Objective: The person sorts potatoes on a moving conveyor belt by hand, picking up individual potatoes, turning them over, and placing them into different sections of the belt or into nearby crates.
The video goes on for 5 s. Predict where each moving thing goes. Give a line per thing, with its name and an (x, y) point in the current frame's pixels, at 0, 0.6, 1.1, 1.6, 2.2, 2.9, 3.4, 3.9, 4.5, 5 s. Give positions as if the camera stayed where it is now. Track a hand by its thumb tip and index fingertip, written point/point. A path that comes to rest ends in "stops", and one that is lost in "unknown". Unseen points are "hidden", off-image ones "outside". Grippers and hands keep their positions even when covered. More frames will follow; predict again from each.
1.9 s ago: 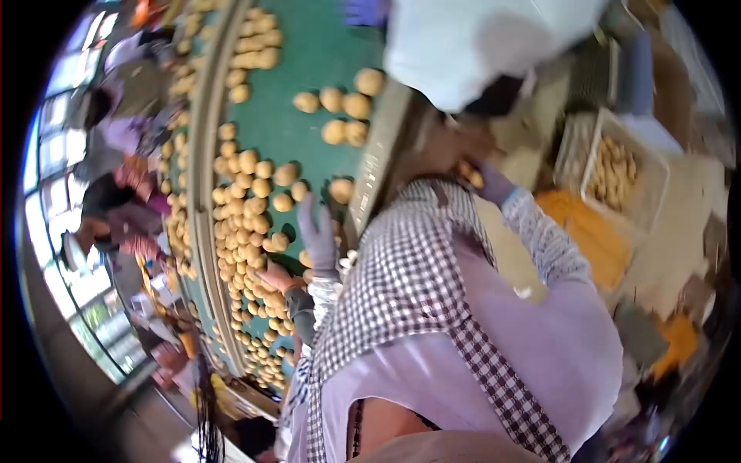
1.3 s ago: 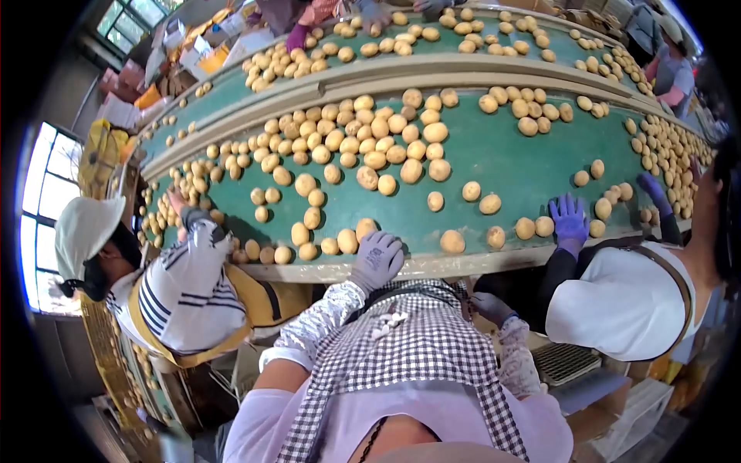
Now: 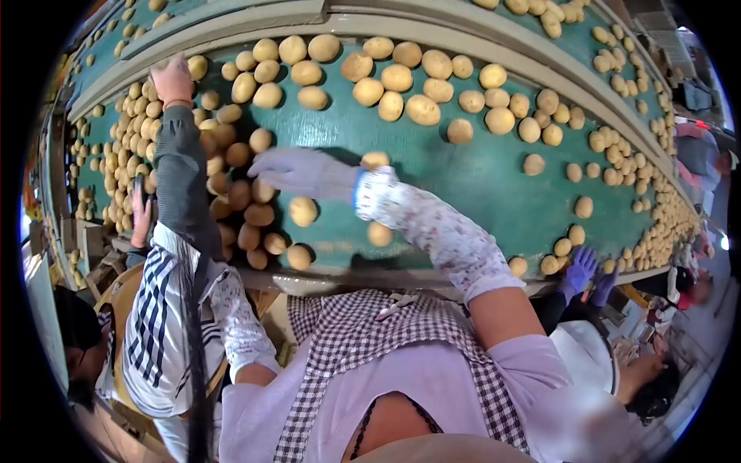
round yellow potato: (380, 234) (434, 284) (434, 284) (434, 284) (434, 284) (434, 284) hidden hidden hidden hidden
left hand: (190, 72)/(180, 70) (360, 244)/(354, 223) (366, 251)/(373, 228) (248, 196)/(241, 172) (378, 213)/(395, 192) (377, 221)/(392, 208) (274, 209)/(279, 190) (275, 179)/(274, 158) (269, 185)/(261, 164) (255, 206)/(258, 187)
right hand: (265, 183)/(255, 176) (438, 128)/(447, 102) (315, 187)/(311, 177) (321, 85)/(341, 65) (358, 115)/(362, 98) (434, 106)/(438, 94) (293, 155)/(304, 132) (381, 100)/(379, 87) (335, 86)/(349, 63) (311, 169)/(313, 165)

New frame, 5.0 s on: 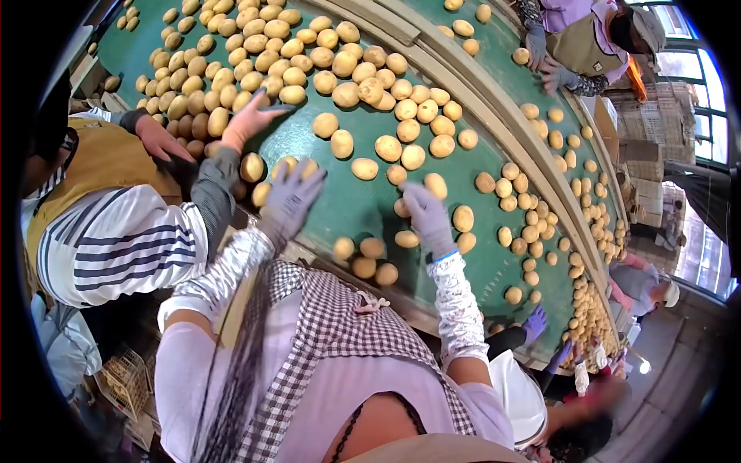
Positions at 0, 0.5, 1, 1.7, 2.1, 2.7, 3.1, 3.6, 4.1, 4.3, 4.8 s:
yellow potato: hidden hidden hidden (305, 96) (305, 96) (411, 100) (457, 31) hidden hidden hidden hidden
oval yellow potato: hidden hidden hidden hidden hidden (258, 200) (270, 180) (351, 155) hidden hidden hidden
round yellow potato: hidden hidden hidden hidden hidden (305, 150) (305, 150) (379, 141) (475, 8) hidden hidden
left hand: (306, 199)/(321, 181) (358, 182)/(361, 158) (271, 156)/(270, 128) (310, 193)/(326, 168) (345, 208)/(356, 181) (316, 213)/(319, 192) (310, 204)/(314, 180) (343, 175)/(351, 141) (273, 75)/(291, 60) (236, 65)/(263, 55) (181, 68)/(221, 61)
right hand: (408, 195)/(406, 191) (388, 174)/(407, 149) (381, 123)/(396, 102) (414, 116)/(429, 110) (363, 110)/(373, 96) (400, 106)/(425, 91) (438, 71)/(428, 75) (379, 137)/(368, 129) (438, 68)/(420, 65) (409, 101)/(386, 98) (437, 158)/(431, 150)

